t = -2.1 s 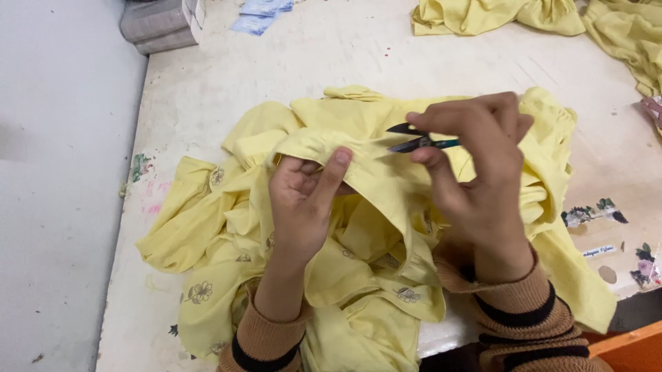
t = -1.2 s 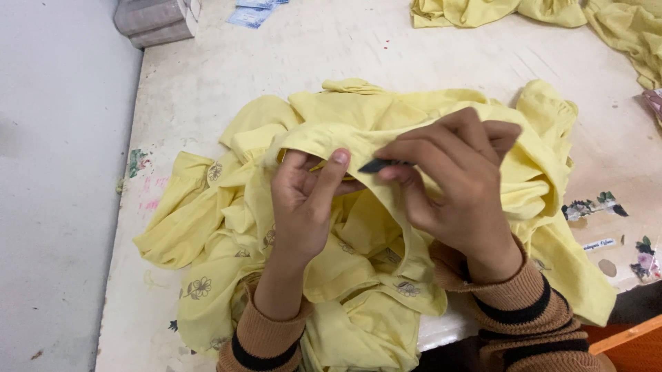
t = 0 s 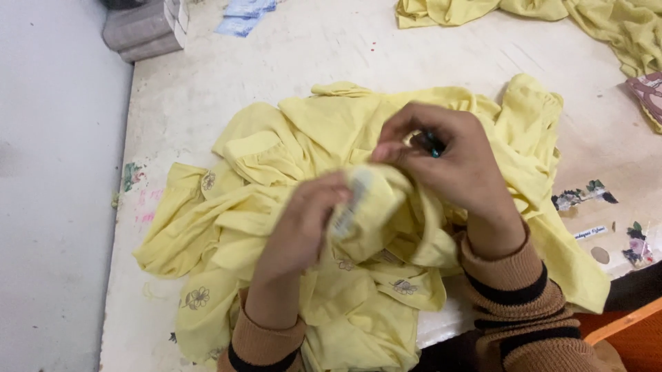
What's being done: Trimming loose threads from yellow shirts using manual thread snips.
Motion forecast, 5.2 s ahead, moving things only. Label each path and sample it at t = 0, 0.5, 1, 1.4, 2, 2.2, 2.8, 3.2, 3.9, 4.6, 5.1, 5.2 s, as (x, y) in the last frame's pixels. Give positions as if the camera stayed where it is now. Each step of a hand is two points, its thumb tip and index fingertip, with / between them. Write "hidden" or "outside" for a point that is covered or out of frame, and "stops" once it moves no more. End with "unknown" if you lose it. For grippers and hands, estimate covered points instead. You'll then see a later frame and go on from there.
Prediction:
thread snips with teal handle: (428, 143) (392, 197) (439, 161) (457, 194) (399, 172) (395, 176) (417, 132) (435, 149) (435, 177) (454, 185) (451, 165) (468, 188)
yellow shirt with embroidered flowers: (367, 217) (359, 217) (368, 211) (381, 210) (374, 215) (373, 216) (379, 222) (380, 232) (377, 237) (381, 236) (357, 232) (356, 233)
left hand: (342, 189)/(359, 216) (332, 167)/(341, 170) (347, 173)/(360, 166) (368, 185)/(377, 179) (365, 188)/(376, 187) (367, 188)/(379, 187) (366, 226)/(364, 190) (358, 250)/(354, 218) (336, 247)/(367, 195) (348, 151)/(340, 168) (303, 185)/(338, 196) (316, 185)/(339, 178)
right hand: (376, 152)/(378, 149) (339, 179)/(348, 167) (381, 146)/(376, 142) (400, 175)/(395, 165) (390, 166)/(396, 161) (397, 161)/(395, 165) (398, 137)/(425, 143) (443, 162)/(436, 170) (386, 229)/(356, 143) (420, 175)/(374, 175) (383, 180)/(375, 170) (397, 186)/(390, 186)

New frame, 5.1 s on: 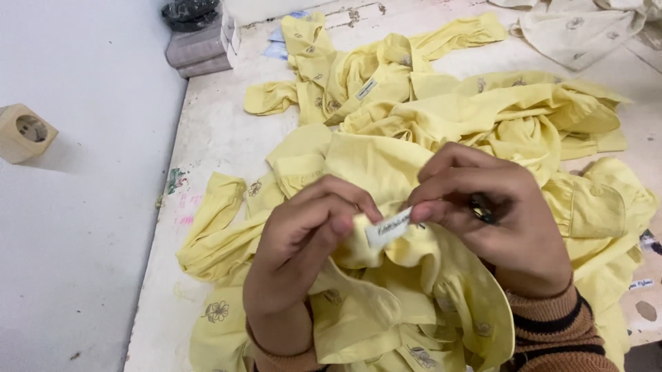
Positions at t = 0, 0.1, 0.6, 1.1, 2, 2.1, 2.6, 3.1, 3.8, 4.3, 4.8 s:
thread snips with teal handle: (481, 209) (497, 233) (462, 288) (464, 260) (414, 246) (413, 245) (483, 261) (396, 256) (483, 242) (495, 241) (495, 216)
yellow shirt with embroidered flowers: (388, 263) (387, 264) (388, 271) (385, 272) (379, 281) (378, 282) (407, 268) (391, 275) (386, 265) (384, 270) (391, 272)
left hand: (344, 217)/(373, 228) (355, 217)/(374, 211) (372, 243)/(359, 255) (366, 249)/(349, 264) (365, 256)/(358, 261) (366, 253)/(358, 260) (378, 255)/(372, 243) (265, 195)/(267, 201) (359, 212)/(374, 226) (289, 207)/(297, 227) (387, 202)/(351, 234)
right hand: (414, 216)/(407, 206) (428, 224)/(421, 223) (385, 249)/(388, 226) (397, 321)/(402, 235) (399, 232)/(392, 229) (403, 234)/(393, 228) (404, 248)/(425, 222) (377, 255)/(396, 253) (409, 215)/(404, 204) (465, 232)/(445, 255) (433, 242)/(423, 241)

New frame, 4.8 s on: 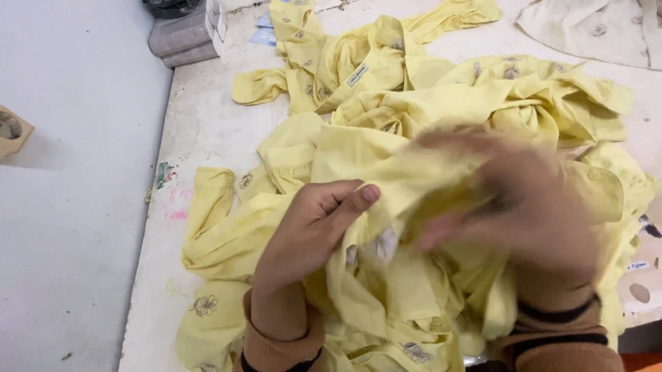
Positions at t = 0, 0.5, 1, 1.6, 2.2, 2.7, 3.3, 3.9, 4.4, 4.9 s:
thread snips with teal handle: (491, 202) (470, 221) (461, 272) (514, 287) (468, 254) (434, 234) (461, 187) (428, 336) (489, 336) (439, 245)
yellow shirt with embroidered flowers: (383, 263) (380, 269) (383, 275) (398, 277) (381, 282) (378, 288) (394, 288) (383, 266) (396, 269) (399, 282)
left hand: (377, 190)/(341, 224) (355, 239)/(351, 225) (377, 260)/(357, 246) (356, 245)/(366, 252) (353, 269)/(368, 269) (356, 276)/(380, 266) (362, 276)/(394, 275) (373, 260)/(357, 261) (397, 289)/(385, 286) (397, 286)/(385, 283)
right hand: (426, 231)/(416, 230) (401, 213)/(400, 221) (380, 239)/(380, 221) (430, 258)/(434, 269) (482, 283)/(444, 226) (424, 236)/(426, 232) (451, 191)/(447, 166) (367, 282)/(383, 272) (395, 357)/(427, 304) (420, 250)/(424, 246)

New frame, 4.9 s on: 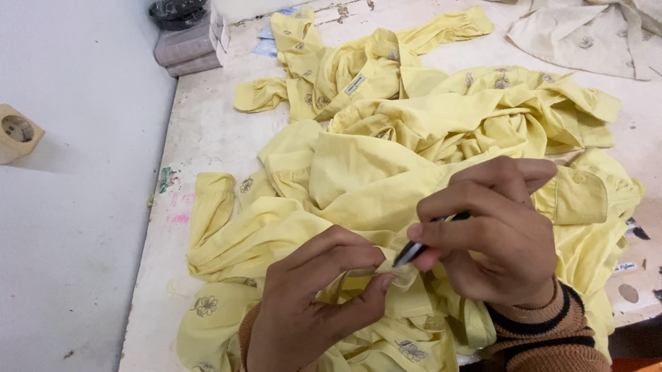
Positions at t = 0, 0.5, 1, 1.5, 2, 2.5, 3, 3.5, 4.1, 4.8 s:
thread snips with teal handle: (429, 236) (453, 234) (437, 235) (452, 227) (431, 235) (419, 242) (501, 223) (447, 218) (345, 338) hidden
yellow shirt with embroidered flowers: (393, 269) (397, 269) (392, 268) (392, 268) (396, 273) (371, 256) (380, 269) (368, 251) (367, 234) (376, 221)
left hand: (391, 273)/(380, 270) (392, 268)/(382, 260) (390, 262)/(382, 252) (383, 270)/(370, 263) (390, 267)/(377, 256) (283, 236)/(266, 247) (324, 272)/(318, 246) (231, 218)/(223, 228) (326, 194)/(316, 238) (361, 244)/(335, 263)
right hand: (413, 241)/(416, 236) (429, 257)/(430, 225) (434, 234)/(411, 230) (436, 244)/(433, 220) (416, 242)/(404, 226) (392, 245)/(388, 220) (428, 238)/(421, 226) (433, 225)/(437, 209) (334, 282)/(329, 271) (366, 273)/(373, 240)

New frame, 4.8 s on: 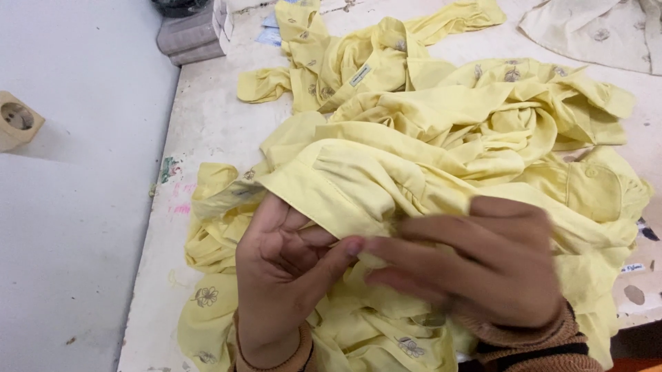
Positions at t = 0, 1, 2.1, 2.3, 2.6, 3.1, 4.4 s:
thread snips with teal handle: hidden (453, 301) (396, 196) (412, 139) (372, 169) (411, 166) (404, 168)
yellow shirt with embroidered flowers: (372, 222) (370, 233) (370, 248) stops
left hand: (356, 246)/(329, 265) (365, 248)/(334, 185) (328, 163)/(334, 199) (321, 163)/(314, 204) (322, 167)/(325, 203) (351, 184)/(357, 167) (355, 187)/(352, 195)
right hand: (358, 278)/(366, 245) (374, 305)/(396, 241) (339, 196)/(342, 174) (377, 171)/(397, 114) (363, 163)/(360, 152) (375, 170)/(370, 177) (380, 170)/(385, 159)

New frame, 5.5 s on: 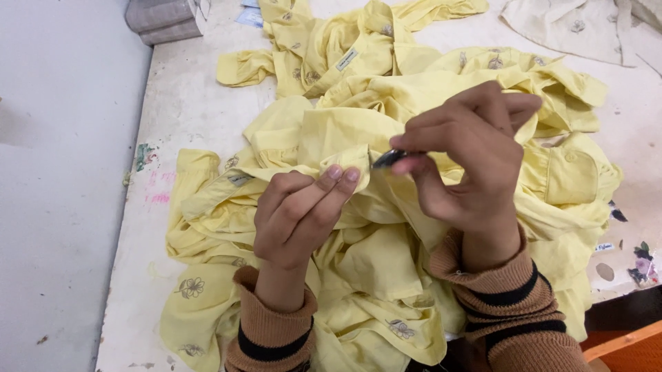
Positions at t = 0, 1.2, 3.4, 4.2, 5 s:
thread snips with teal handle: (398, 156) (384, 153) hidden hidden (340, 153)
yellow shirt with embroidered flowers: (372, 232) (370, 230) (403, 216) (381, 165) (371, 216)
left hand: (354, 167)/(352, 174) (327, 168)/(342, 160) (274, 184)/(284, 161) (225, 231)/(244, 199) (308, 148)/(318, 160)
right hand: (391, 146)/(398, 146) (370, 162)/(364, 144) unknown

